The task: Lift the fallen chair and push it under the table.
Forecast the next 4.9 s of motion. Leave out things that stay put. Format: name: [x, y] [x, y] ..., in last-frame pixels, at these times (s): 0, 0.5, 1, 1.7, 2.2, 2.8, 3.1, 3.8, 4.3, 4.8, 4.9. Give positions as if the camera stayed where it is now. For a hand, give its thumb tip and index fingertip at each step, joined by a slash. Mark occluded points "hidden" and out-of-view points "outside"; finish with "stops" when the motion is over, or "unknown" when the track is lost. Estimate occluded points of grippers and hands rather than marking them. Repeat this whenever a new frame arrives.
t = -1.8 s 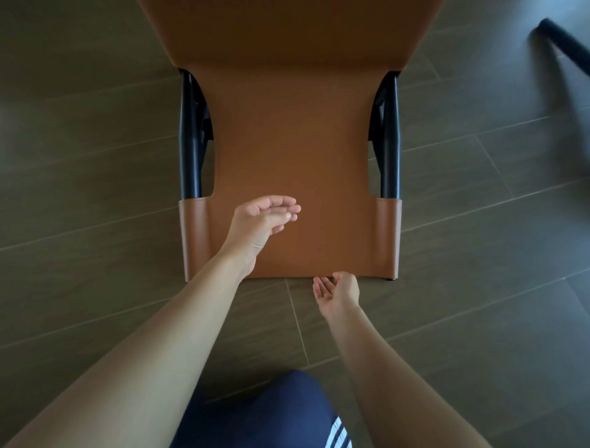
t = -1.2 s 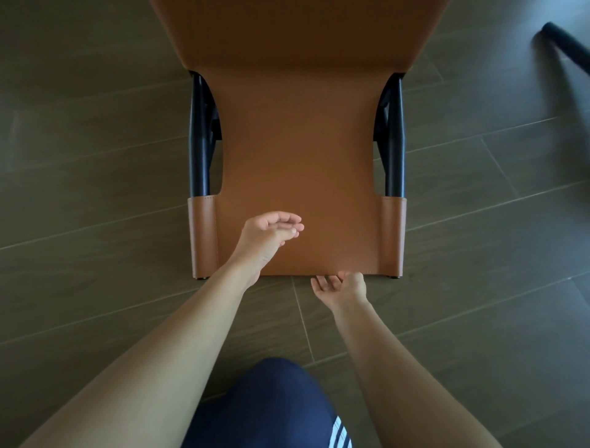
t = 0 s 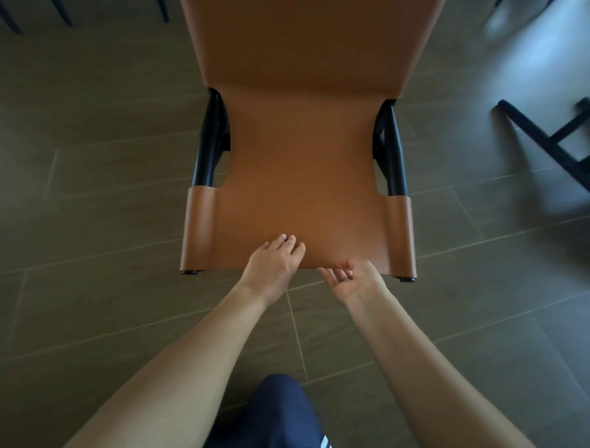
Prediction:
brown leather chair with black frame: [302, 111] outside outside outside outside outside outside outside outside outside outside
left hand: [283, 257]/[303, 232] [263, 214]/[292, 192] outside outside outside outside outside outside outside outside outside
right hand: [334, 267]/[333, 260] [352, 183]/[353, 179] outside outside outside outside outside outside outside outside outside

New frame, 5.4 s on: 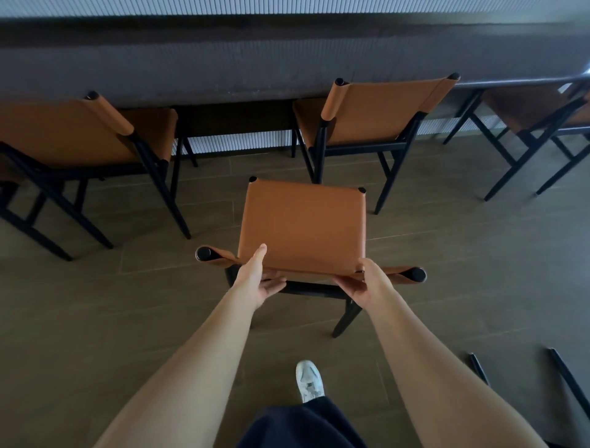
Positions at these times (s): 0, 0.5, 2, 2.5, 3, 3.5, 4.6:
brown leather chair with black frame: [302, 242] [310, 233] [241, 162] [213, 158] [224, 146] [224, 134] [218, 125]
left hand: [271, 247]/[271, 263] [272, 261]/[267, 252] [194, 119]/[197, 127] [169, 111]/[173, 119] [182, 100]/[187, 112] [184, 82]/[188, 100] [182, 75]/[188, 90]
right hand: [352, 260]/[355, 265] [359, 269]/[358, 261] [282, 119]/[286, 124] [255, 111]/[259, 120] [262, 99]/[268, 110] [261, 84]/[265, 95] [260, 77]/[267, 93]

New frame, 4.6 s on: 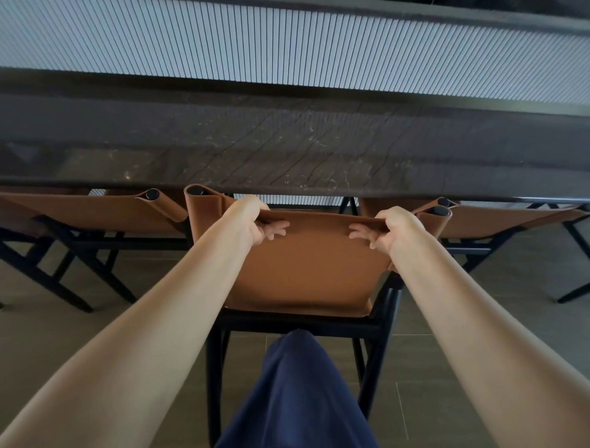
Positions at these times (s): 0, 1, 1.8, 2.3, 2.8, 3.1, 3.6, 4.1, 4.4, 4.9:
brown leather chair with black frame: [304, 275] [300, 244] [301, 242] [299, 238] [298, 238] [298, 247] [295, 252] stops
left hand: [272, 216]/[271, 222] [268, 226]/[266, 217] [267, 225]/[264, 215] [270, 216]/[269, 206] [271, 215]/[270, 206] [269, 237]/[267, 227] [266, 255]/[265, 247] [265, 258]/[264, 252] [266, 261]/[265, 256] [262, 266]/[263, 263]
right hand: [368, 220]/[366, 229] [350, 232]/[352, 226] [345, 233]/[348, 224] [345, 225]/[348, 216] [345, 223]/[349, 214] [343, 246]/[347, 237] [342, 264]/[349, 255] [341, 266]/[344, 258] [340, 269]/[344, 262] [345, 274]/[346, 270]

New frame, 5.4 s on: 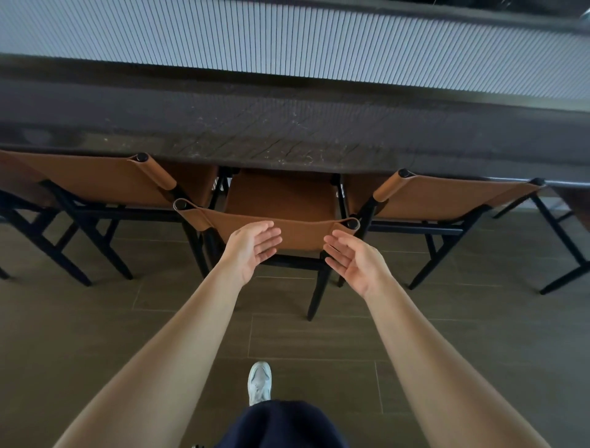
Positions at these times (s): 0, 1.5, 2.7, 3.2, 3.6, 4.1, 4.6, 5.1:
left hand: [265, 225]/[275, 223] outside unknown
right hand: [338, 242]/[332, 234] outside unknown

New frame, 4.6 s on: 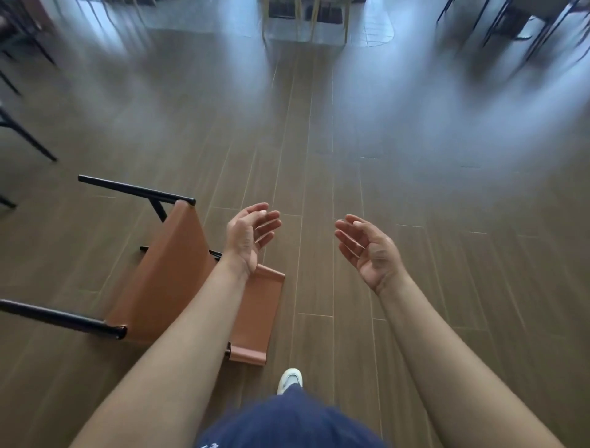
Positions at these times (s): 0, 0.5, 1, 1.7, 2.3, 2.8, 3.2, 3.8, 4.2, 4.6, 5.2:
left hand: [264, 214]/[268, 206] [244, 184]/[245, 176] [262, 184]/[256, 175] [326, 238]/[316, 227] [315, 264]/[304, 258] [291, 269]/[283, 265] [273, 291]/[266, 288] [251, 310]/[246, 308] [254, 312]/[249, 311] [259, 311]/[255, 310] [264, 319]/[262, 318]
right hand: [353, 224]/[347, 218] [317, 166]/[310, 163] [310, 147]/[303, 148] [342, 199]/[335, 202] [313, 200]/[307, 204] [286, 219]/[279, 223] [272, 259]/[269, 263] [258, 295]/[255, 298] [261, 301]/[259, 305] [267, 302]/[264, 306] [276, 304]/[275, 307]

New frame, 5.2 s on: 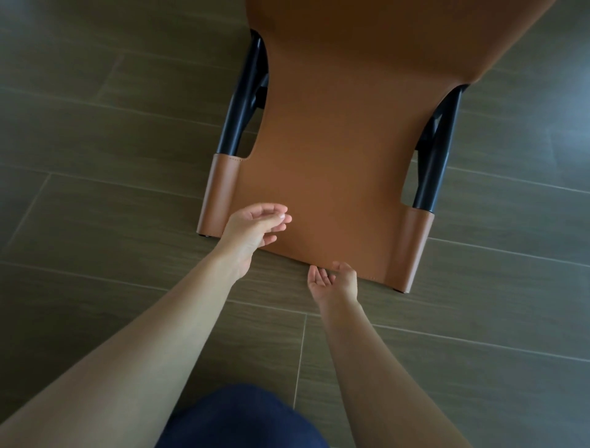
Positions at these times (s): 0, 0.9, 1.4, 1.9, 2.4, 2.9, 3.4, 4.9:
brown leather chair with black frame: [353, 83] [359, 74] [376, 26] outside outside outside outside outside
left hand: [284, 216]/[288, 210] [261, 199]/[271, 198] [283, 189]/[289, 204] outside unknown
right hand: [327, 263]/[323, 265] [329, 265]/[323, 259] [378, 210]/[382, 214] outside unknown

